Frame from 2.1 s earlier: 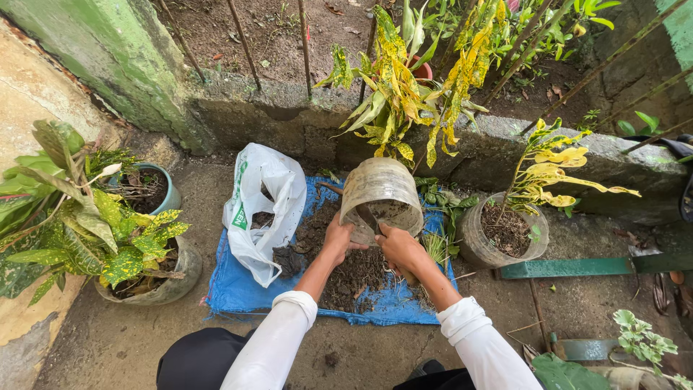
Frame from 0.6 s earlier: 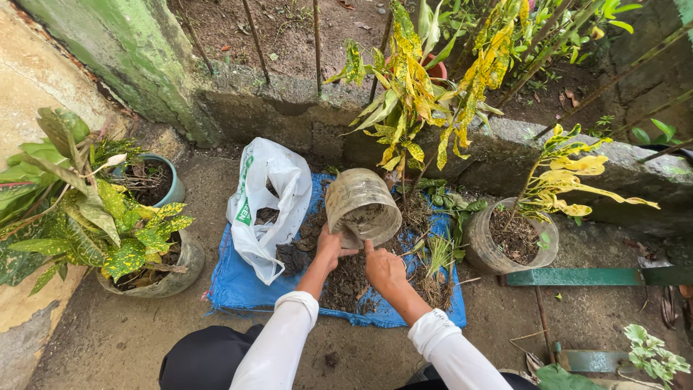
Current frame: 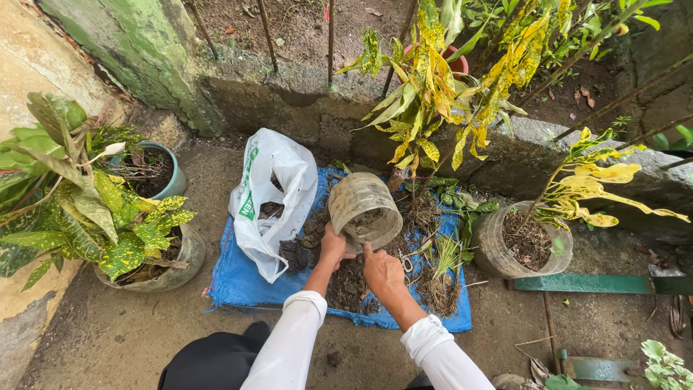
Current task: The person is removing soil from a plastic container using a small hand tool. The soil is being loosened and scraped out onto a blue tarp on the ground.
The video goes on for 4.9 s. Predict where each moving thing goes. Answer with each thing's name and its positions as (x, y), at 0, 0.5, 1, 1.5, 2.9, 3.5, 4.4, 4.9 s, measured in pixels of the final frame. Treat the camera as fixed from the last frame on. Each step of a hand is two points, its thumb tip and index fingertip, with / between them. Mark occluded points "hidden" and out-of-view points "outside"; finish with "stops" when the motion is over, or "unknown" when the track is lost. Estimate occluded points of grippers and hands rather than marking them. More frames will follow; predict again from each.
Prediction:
right hand: (374, 262)/(370, 241) (379, 262)/(376, 239) (375, 257)/(372, 236) (374, 253)/(370, 238) (370, 256)/(368, 236) (360, 256)/(363, 240) (368, 249)/(368, 237) (365, 249)/(367, 234)

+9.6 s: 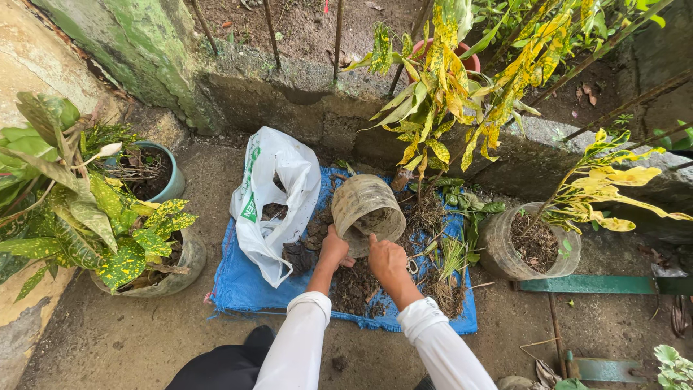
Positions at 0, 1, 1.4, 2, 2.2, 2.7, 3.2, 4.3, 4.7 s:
clear plastic container: (368, 213) (368, 215) (365, 213) (365, 214) (366, 214) (367, 213) (372, 215) (382, 220) (379, 222)
small dark metal hand tool: (365, 231) (364, 235) (358, 238) (361, 237) (363, 233) (365, 232) (372, 237) (389, 245) (379, 249)
right hand: (378, 248)/(373, 235) (375, 259)/(371, 239) (369, 255)/(366, 239) (372, 251)/(367, 235) (379, 249)/(371, 239) (382, 245)/(370, 235) (392, 251)/(384, 242) (397, 262)/(395, 248) (390, 257)/(384, 251)

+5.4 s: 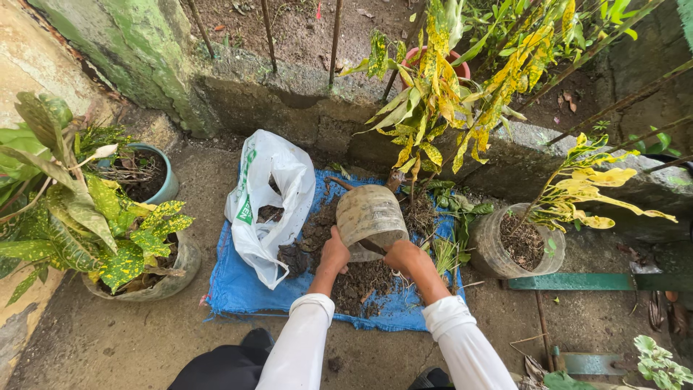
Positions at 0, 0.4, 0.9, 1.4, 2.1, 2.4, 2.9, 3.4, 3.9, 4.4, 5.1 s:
small dark metal hand tool: (374, 247) (371, 245) (373, 245) (363, 249) (371, 249) (370, 240) (357, 243) (360, 247) (365, 246) stops
left hand: (339, 250)/(332, 225) (338, 250)/(332, 225) (340, 249)/(334, 226) (341, 250)/(332, 227) (359, 251)/(345, 230) (343, 228)/(340, 224) (338, 236)/(331, 228) (331, 243)/(332, 232) (330, 246)/(331, 231) (327, 248)/(329, 230) (325, 251)/(326, 229)
right hand: (389, 255)/(387, 252) (390, 254)/(391, 250) (383, 259)/(380, 243) (368, 262)/(369, 253) (376, 269)/(378, 265) (376, 264)/(384, 246) (386, 271)/(376, 251) (396, 269)/(377, 248) (391, 260)/(377, 246) (387, 256)/(374, 244) (395, 255)/(377, 244)

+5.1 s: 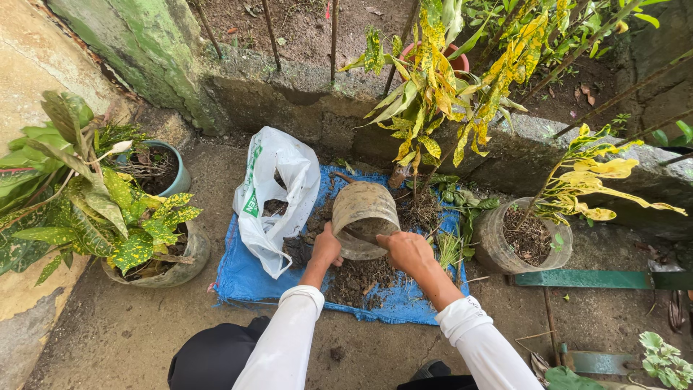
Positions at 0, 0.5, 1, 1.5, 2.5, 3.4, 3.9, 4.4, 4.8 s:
clear plastic container: (366, 219) (372, 220) (373, 220) (373, 220) (374, 218) (377, 220) (376, 221) (383, 224) (367, 212)
small dark metal hand tool: (366, 235) (372, 236) (378, 236) (377, 236) (367, 238) (379, 235) (377, 237) (386, 235) (356, 234)
left hand: (328, 242)/(330, 221) (337, 239)/(337, 220) (337, 237)/(336, 218) (337, 238)/(338, 221) (341, 235)/(340, 228) (345, 236)/(342, 228) (344, 234)/(342, 222) (350, 238)/(346, 219) (347, 237)/(351, 232)
right hand: (394, 247)/(377, 235) (397, 247)/(381, 237) (403, 251)/(394, 243) (404, 247)/(386, 239) (389, 250)/(382, 241) (400, 249)/(400, 251) (403, 247)/(390, 242) (401, 246)/(401, 249) (383, 252)/(373, 237)

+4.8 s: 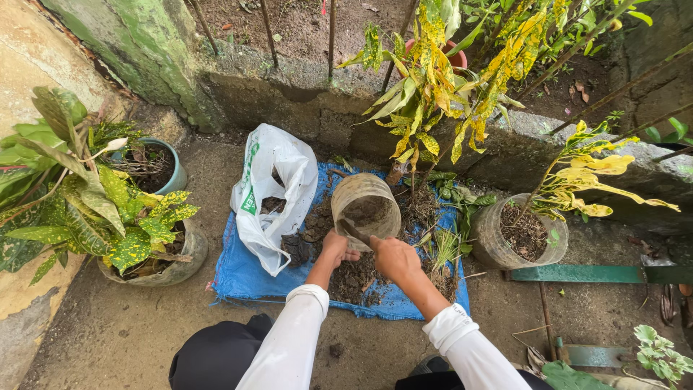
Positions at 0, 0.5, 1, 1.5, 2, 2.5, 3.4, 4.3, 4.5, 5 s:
clear plastic container: (366, 210) (372, 215) (374, 216) (374, 215) (375, 215) (374, 214) (374, 214) (379, 216) stops
small dark metal hand tool: (355, 232) (369, 232) (367, 232) (373, 232) (375, 230) (364, 230) (363, 229) (376, 230) (372, 232) (394, 225)
right hand: (382, 249)/(372, 235) (392, 249)/(383, 239) (385, 248)/(377, 236) (392, 249)/(387, 242) (387, 243)/(386, 238) (385, 253)/(376, 234) (380, 248)/(378, 238) (397, 245)/(393, 244) (396, 251)/(391, 247) (400, 243)/(399, 242)

